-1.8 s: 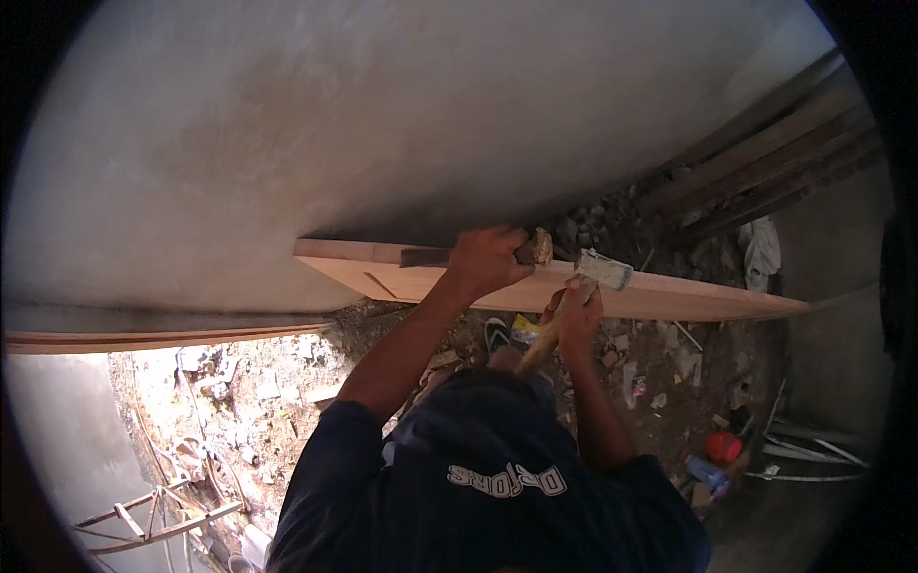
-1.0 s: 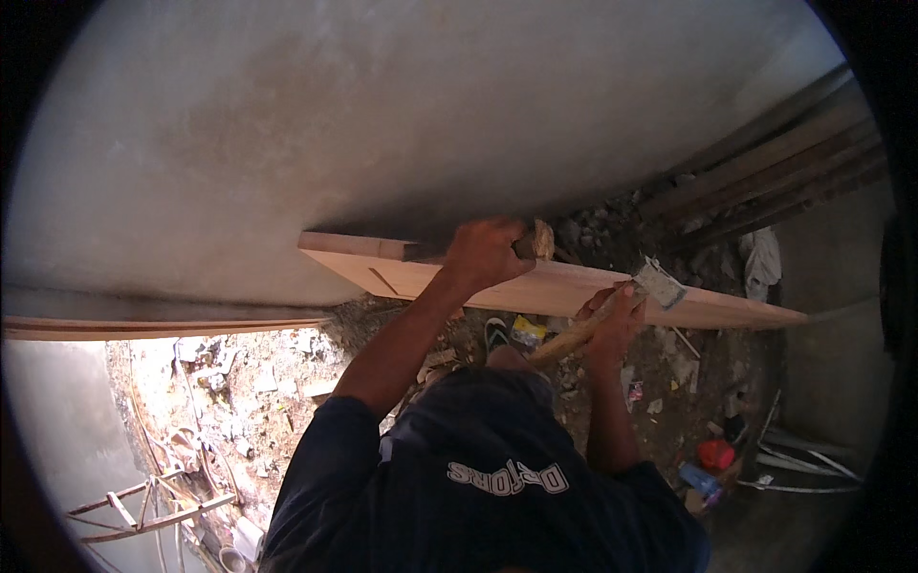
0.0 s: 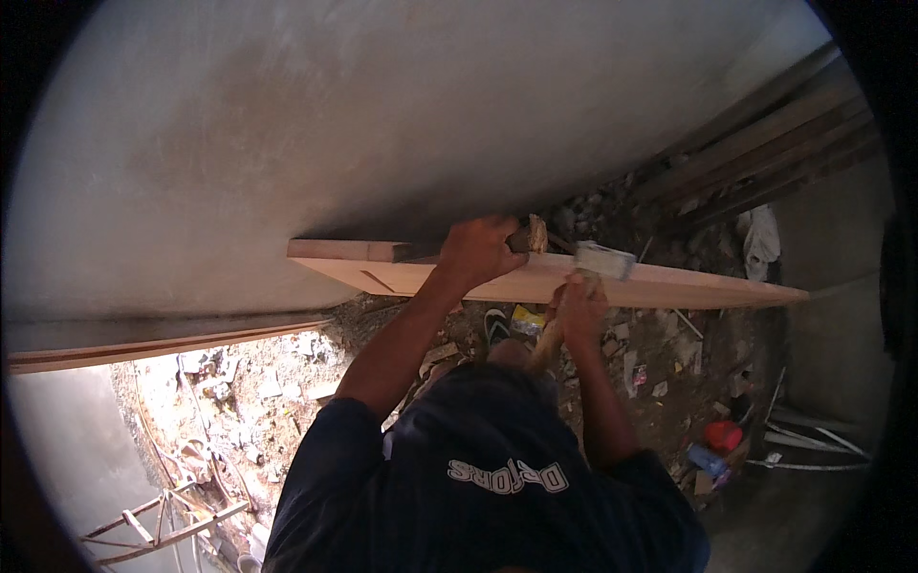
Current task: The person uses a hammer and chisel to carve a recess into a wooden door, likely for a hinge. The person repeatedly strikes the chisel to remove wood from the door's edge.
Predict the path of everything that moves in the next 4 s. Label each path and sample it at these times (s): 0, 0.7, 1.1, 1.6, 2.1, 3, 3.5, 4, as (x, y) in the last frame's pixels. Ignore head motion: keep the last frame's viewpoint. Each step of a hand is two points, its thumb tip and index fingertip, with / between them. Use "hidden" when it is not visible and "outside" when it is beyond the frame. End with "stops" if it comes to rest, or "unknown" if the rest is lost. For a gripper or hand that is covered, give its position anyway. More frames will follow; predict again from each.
hammer with wooden handle: (585, 285) (563, 286) (547, 279) (605, 295) (603, 303) (588, 293) (573, 296) (573, 298)
wood chisel with dark handle: (480, 244) (469, 244) (452, 240) (514, 263) (518, 257) (505, 252) (492, 251) (494, 251)
left hand: (522, 260)/(508, 231) (509, 257)/(498, 225) (492, 251)/(481, 222) (555, 290)/(550, 251) (560, 281)/(554, 246) (548, 275)/(540, 240) (537, 272)/(528, 239) (534, 271)/(525, 237)
right hand: (575, 274)/(568, 278) (541, 275)/(537, 278) (529, 273)/(526, 277) (594, 281)/(589, 283) (599, 289)/(592, 290) (579, 281)/(573, 285) (567, 289)/(565, 294) (569, 285)/(560, 289)

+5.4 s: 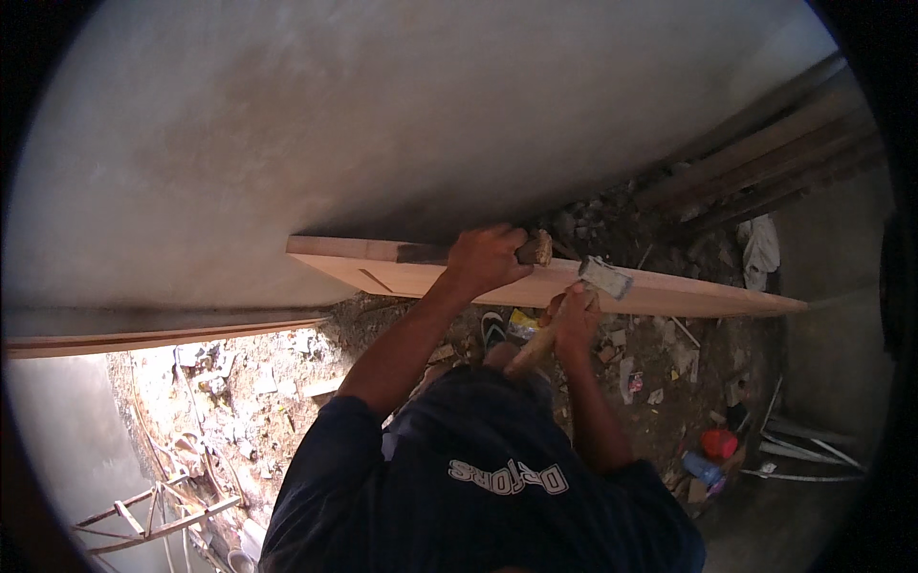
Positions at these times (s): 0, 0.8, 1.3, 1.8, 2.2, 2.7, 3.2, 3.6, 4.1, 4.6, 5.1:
hammer with wooden handle: (581, 299) (544, 282) (560, 280) (420, 262) (419, 244) (437, 221) (430, 421) (463, 511) (528, 564) (534, 564) (526, 523)
wood chisel with dark handle: (485, 252) (455, 243) (291, 249) (423, 458) (514, 466) (481, 498) (479, 525) (495, 538) (543, 563) (545, 557) (536, 517)
left hand: (525, 270)/(514, 242) (496, 254)/(483, 227) (323, 250)/(298, 231) (433, 450)/(425, 454) (516, 458)/(520, 465) (484, 493)/(488, 495) (479, 520)/(474, 521) (492, 532)/(484, 541) (550, 564)/(542, 568) (643, 501)/(645, 496) (646, 516)/(648, 512)
right hand: (561, 285)/(554, 290) (527, 271)/(524, 276) (531, 285)/(533, 270) (424, 274)/(404, 252) (425, 264)/(410, 240) (444, 235)/(430, 213) (438, 431)/(437, 423) (472, 521)/(472, 508) (536, 564)/(537, 558) (550, 557)/(543, 556) (545, 517)/(536, 515)

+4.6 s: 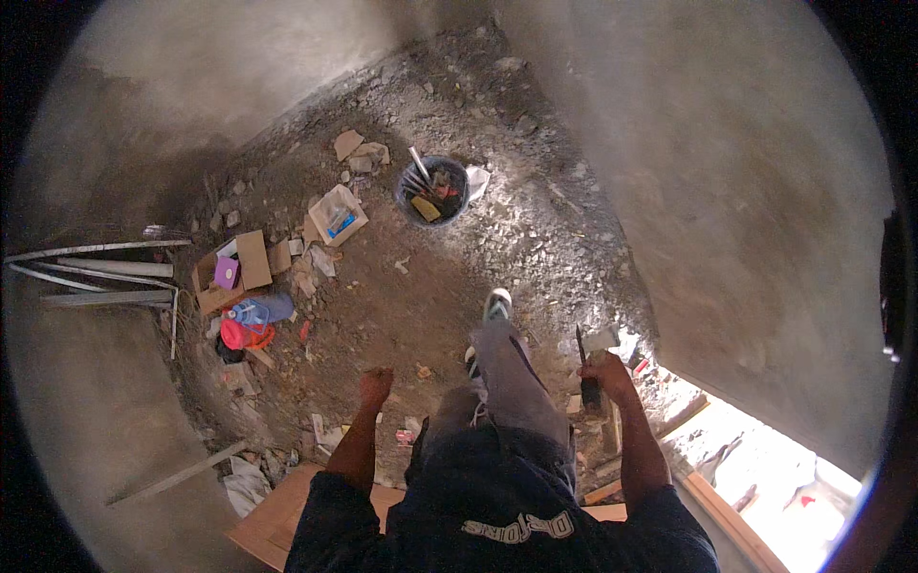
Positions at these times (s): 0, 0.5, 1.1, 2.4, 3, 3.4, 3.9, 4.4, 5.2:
hammer with wooden handle: (602, 361) (573, 358) (535, 397) (540, 482) outside outside outside outside outside
wood chisel with dark handle: (587, 377) (564, 375) (523, 408) (518, 471) (542, 569) outside outside outside outside
metal door hinge: hidden hidden hidden (519, 414) (577, 570) outside outside outside outside
left hand: (391, 372)/(388, 371) (352, 288)/(348, 289) (345, 244)/(340, 241) (524, 426)/(536, 408) outside/(580, 570) outside outside outside outside
right hand: (578, 376)/(586, 370) (549, 366)/(557, 363) (516, 396)/(523, 397) (523, 468)/(534, 463) (557, 569)/(559, 568) outside outside outside outside

